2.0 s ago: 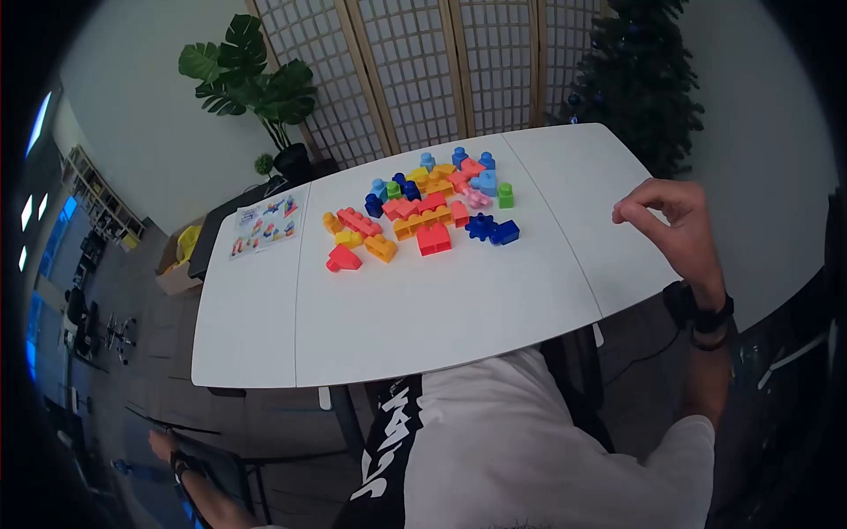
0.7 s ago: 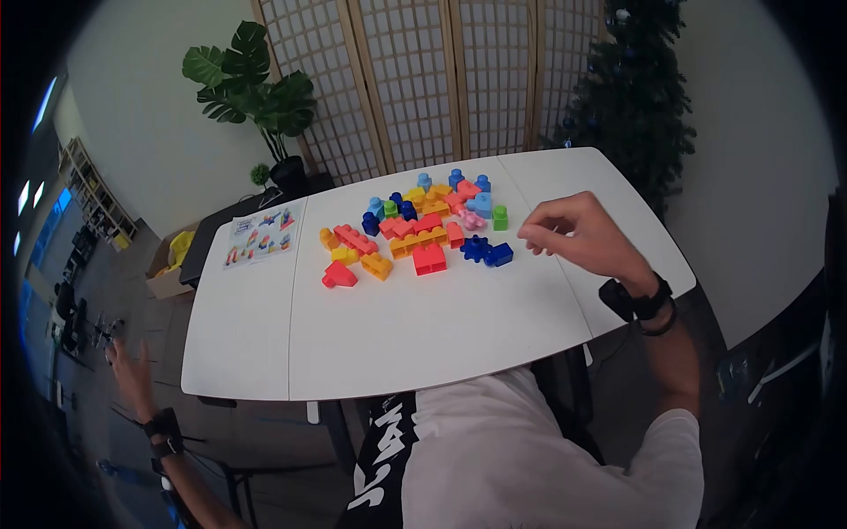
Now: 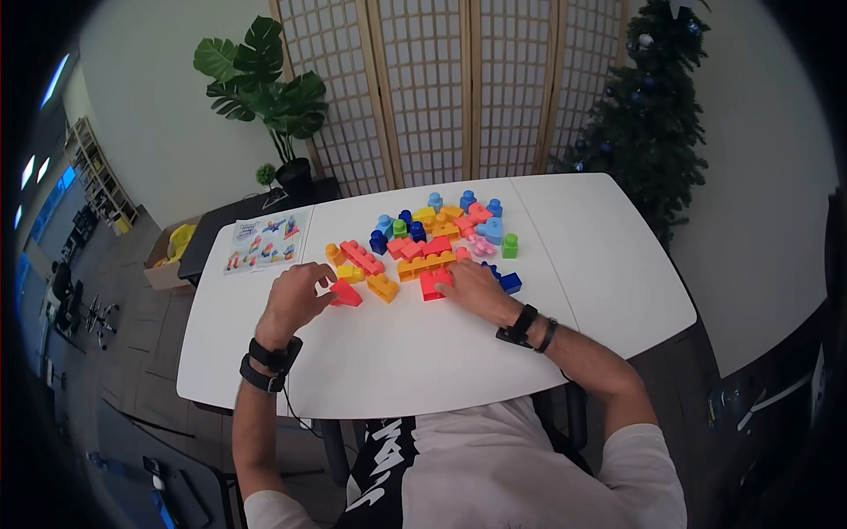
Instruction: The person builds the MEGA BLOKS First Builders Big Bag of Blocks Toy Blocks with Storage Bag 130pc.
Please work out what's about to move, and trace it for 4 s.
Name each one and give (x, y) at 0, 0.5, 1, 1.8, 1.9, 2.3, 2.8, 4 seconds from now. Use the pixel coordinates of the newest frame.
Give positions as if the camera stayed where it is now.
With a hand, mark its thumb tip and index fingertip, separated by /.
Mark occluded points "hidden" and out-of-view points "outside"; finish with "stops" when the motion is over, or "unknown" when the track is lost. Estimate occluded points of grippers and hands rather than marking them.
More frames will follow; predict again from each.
red two-stud block: (434, 284) (421, 327) (419, 334) (434, 315) stops
red sloped block: (345, 294) (345, 294) (345, 294) (346, 293) (346, 294) (351, 310) (404, 315) (405, 317)
red sloped block: (437, 246) (437, 246) (437, 246) (437, 246) (437, 246) (437, 246) (437, 246) (444, 227)
left hand: (334, 294)/(329, 279) (337, 304)/(334, 289) (392, 346)/(394, 321) (361, 289)/(333, 290) (355, 286)/(324, 289) (365, 318)/(352, 296) (415, 329)/(408, 308) (417, 329)/(410, 308)
right hand: (438, 285)/(457, 279) (452, 316)/(447, 288) (430, 340)/(417, 322) (446, 321)/(440, 307) (445, 322)/(441, 309) (444, 322)/(439, 306) (443, 323)/(441, 308) (434, 240)/(444, 221)

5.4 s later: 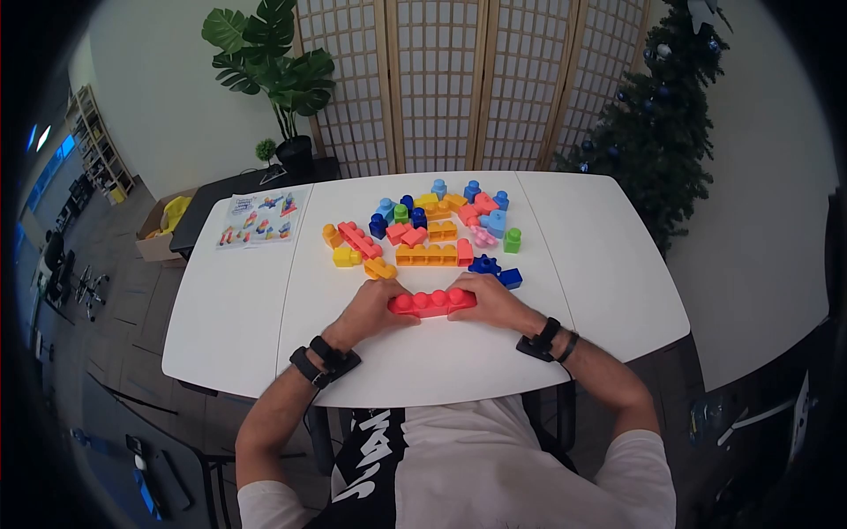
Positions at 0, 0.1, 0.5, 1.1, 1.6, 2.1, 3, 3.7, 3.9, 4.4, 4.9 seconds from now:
long coral four-stud block: (360, 241) (360, 241) (360, 241) (360, 241) (364, 243) (368, 247) (424, 286) (427, 305) (428, 302) stops
long orange four-stud block: (426, 255) (426, 255) (426, 255) (426, 255) (426, 255) (426, 255) (426, 255) (426, 255) (426, 255) (423, 271) (423, 285)
left hand: (415, 320)/(404, 299) (415, 320)/(405, 300) (416, 326)/(406, 284) (412, 322)/(409, 295) (362, 233)/(356, 217) (368, 240)/(344, 231) (415, 299)/(398, 279) (411, 318)/(409, 293) (414, 317)/(409, 293) (409, 315)/(400, 259) (409, 317)/(402, 283)
right hand: (452, 315)/(450, 293) (450, 316)/(449, 292) (445, 277)/(450, 260) (442, 253)/(445, 245) (450, 252)/(452, 239) (450, 249)/(456, 234) (454, 285)/(447, 267) (454, 302)/(446, 288) (452, 279)/(453, 279) (445, 268)/(441, 255) (444, 292)/(441, 275)

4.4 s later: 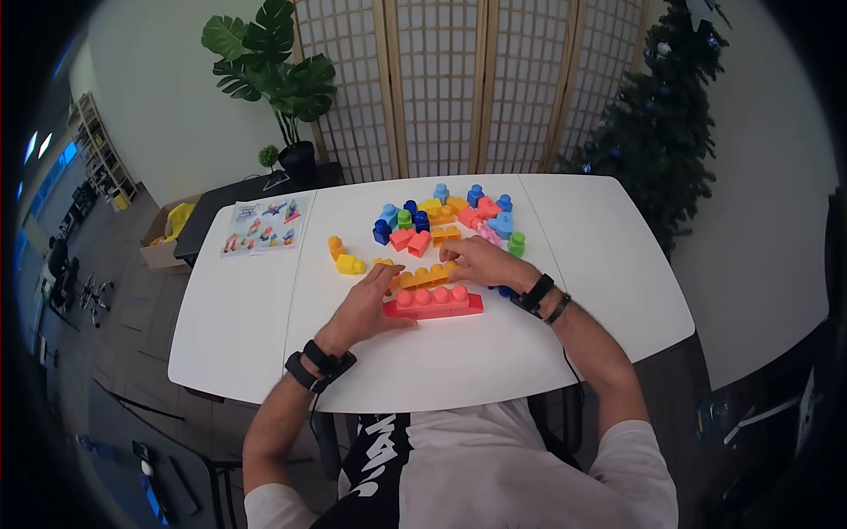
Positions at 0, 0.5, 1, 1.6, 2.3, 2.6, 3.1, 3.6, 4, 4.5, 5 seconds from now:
red sloped block: (393, 311) (393, 311) (403, 323) stops
long orange four-stud block: (427, 276) (428, 292) (435, 298) (442, 293) stops
coral single-stud block: (475, 253) (475, 253) (475, 253) (474, 252) (444, 266) (429, 282) (423, 294) stops
coral single-stud block: (420, 243) (420, 243) (420, 243) (420, 243) (419, 259) (407, 258) (404, 293) stops
coral single-stud block: (401, 238) (401, 238) (401, 238) (401, 238) (401, 238) (401, 238) (401, 238) (401, 238) (401, 238) (404, 238) (409, 255)
left hand: (414, 320)/(405, 265) (414, 323)/(407, 288) (419, 332)/(412, 295) (380, 257)/(376, 238) (417, 263)/(415, 247) (412, 267)/(409, 244) (400, 301)/(409, 279) (398, 299)/(406, 286) (398, 301)/(406, 287) (399, 245)/(402, 230) (408, 257)/(407, 239)
right hand: (450, 273)/(446, 260) (449, 298)/(446, 280) (459, 324)/(443, 290) (467, 253)/(479, 241) (449, 265)/(437, 250) (432, 278)/(420, 267) (428, 292)/(426, 286) (429, 291)/(429, 287) (429, 288)/(430, 286) (478, 204)/(474, 202) (465, 220)/(466, 212)

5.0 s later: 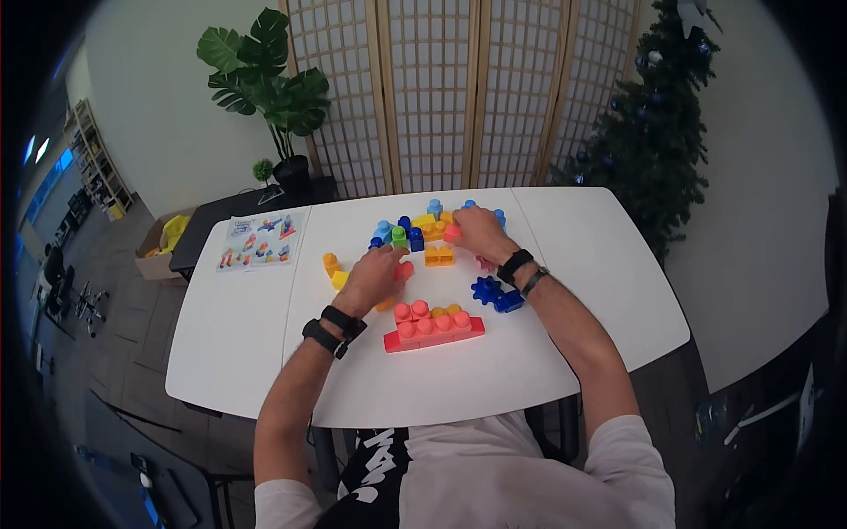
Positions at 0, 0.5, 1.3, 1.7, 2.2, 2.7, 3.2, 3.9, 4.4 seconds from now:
coral single-stud block: (404, 271) (436, 293) (436, 307) (436, 307) (438, 307) stops
coral single-stud block: (453, 234) (457, 270) (454, 303) hidden hidden hidden (463, 301) stops
orange two-stud block: (439, 257) (439, 257) (439, 257) (439, 257) (439, 257) (439, 257) (439, 257) (439, 264) (414, 276)
orange two-stud block: (434, 231) (434, 231) (434, 231) (434, 231) (434, 231) (434, 231) (434, 231) (464, 252) (457, 247)
left hand: (402, 272)/(401, 255) (431, 302)/(439, 274) (427, 351)/(427, 289) (419, 347)/(430, 300) (424, 343)/(432, 300) (426, 344)/(434, 287) (396, 280)/(391, 249) (443, 272)/(430, 249) (414, 289)/(411, 260)
right hand: (458, 235)/(460, 227) (464, 271)/(460, 255) (457, 301)/(454, 293) (460, 308)/(441, 305) (458, 329)/(444, 306) (444, 344)/(436, 298) (448, 234)/(441, 233) (458, 250)/(459, 232) (458, 253)/(456, 230)

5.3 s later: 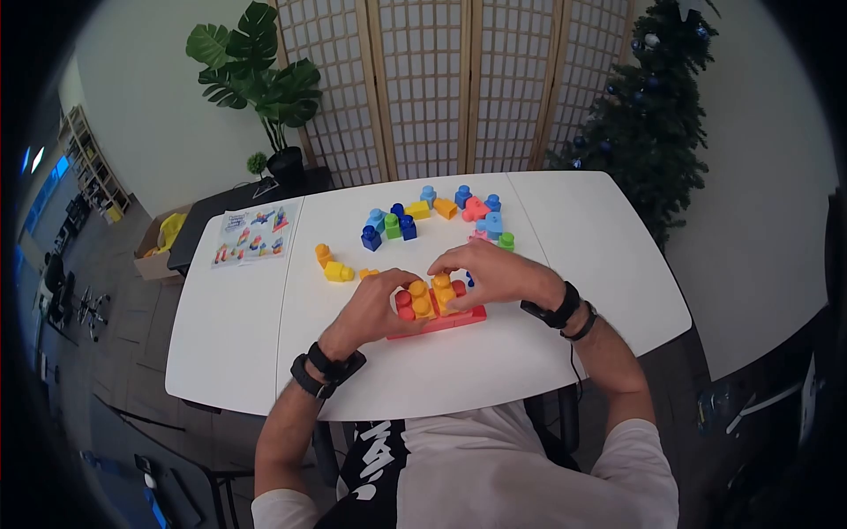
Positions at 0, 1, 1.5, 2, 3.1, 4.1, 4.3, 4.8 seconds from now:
orange sloped block: (445, 208) (445, 208) (445, 208) (445, 208) (448, 224) (456, 273) (453, 279) (456, 285)
orange sloped block: (324, 255) (324, 255) (324, 255) (324, 255) (324, 255) (396, 292) stops
left hand: (423, 319)/(416, 281) (422, 326)/(418, 284) (420, 327)/(418, 283) (421, 326)/(418, 284) (321, 239)/(319, 221) (393, 288)/(397, 273) (397, 294)/(400, 278) (400, 293)/(400, 281)
right hand: (451, 306)/(435, 272) (438, 321)/(430, 282) (430, 324)/(427, 282) (431, 324)/(428, 283) (453, 228)/(452, 217) (463, 274)/(454, 252) (460, 282)/(453, 263) (465, 286)/(462, 271)

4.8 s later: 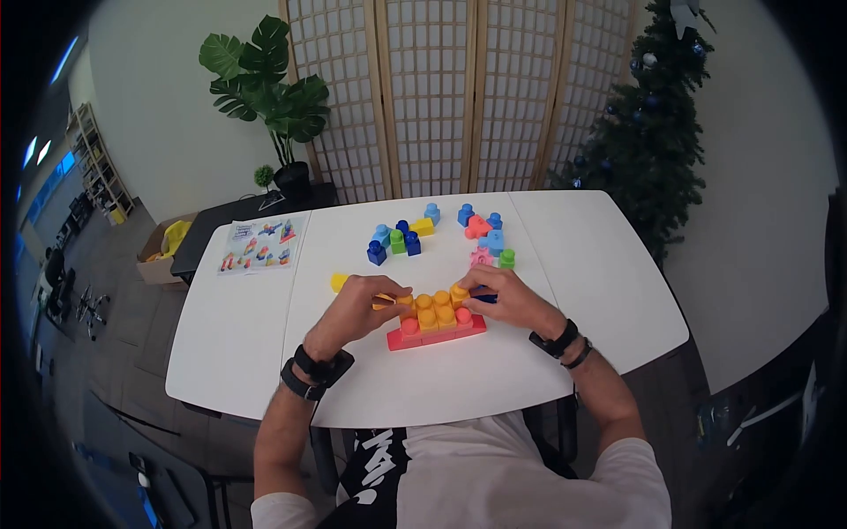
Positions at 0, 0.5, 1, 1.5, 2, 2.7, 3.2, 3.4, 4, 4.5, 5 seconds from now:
orange two-stud block: (380, 304) (376, 298) (391, 260) (430, 282) (429, 300) (429, 296) (424, 291) (425, 291) stops
left hand: (406, 305)/(405, 293) (382, 298)/(375, 270) (391, 271)/(383, 229) (401, 282)/(404, 235) (426, 341)/(420, 287) (423, 333)/(416, 288) (421, 329)/(414, 284) (419, 329)/(414, 284) (420, 327)/(416, 274) (419, 329)/(421, 264) (421, 329)/(421, 266)
right hand: (468, 299)/(465, 285) (463, 298)/(465, 286) (459, 278)/(449, 262) (447, 284)/(433, 268) (445, 303)/(435, 288) (445, 331)/(432, 284) (442, 324)/(429, 277) (443, 324)/(429, 275) (444, 324)/(431, 273) (442, 321)/(427, 265) (444, 320)/(429, 265)

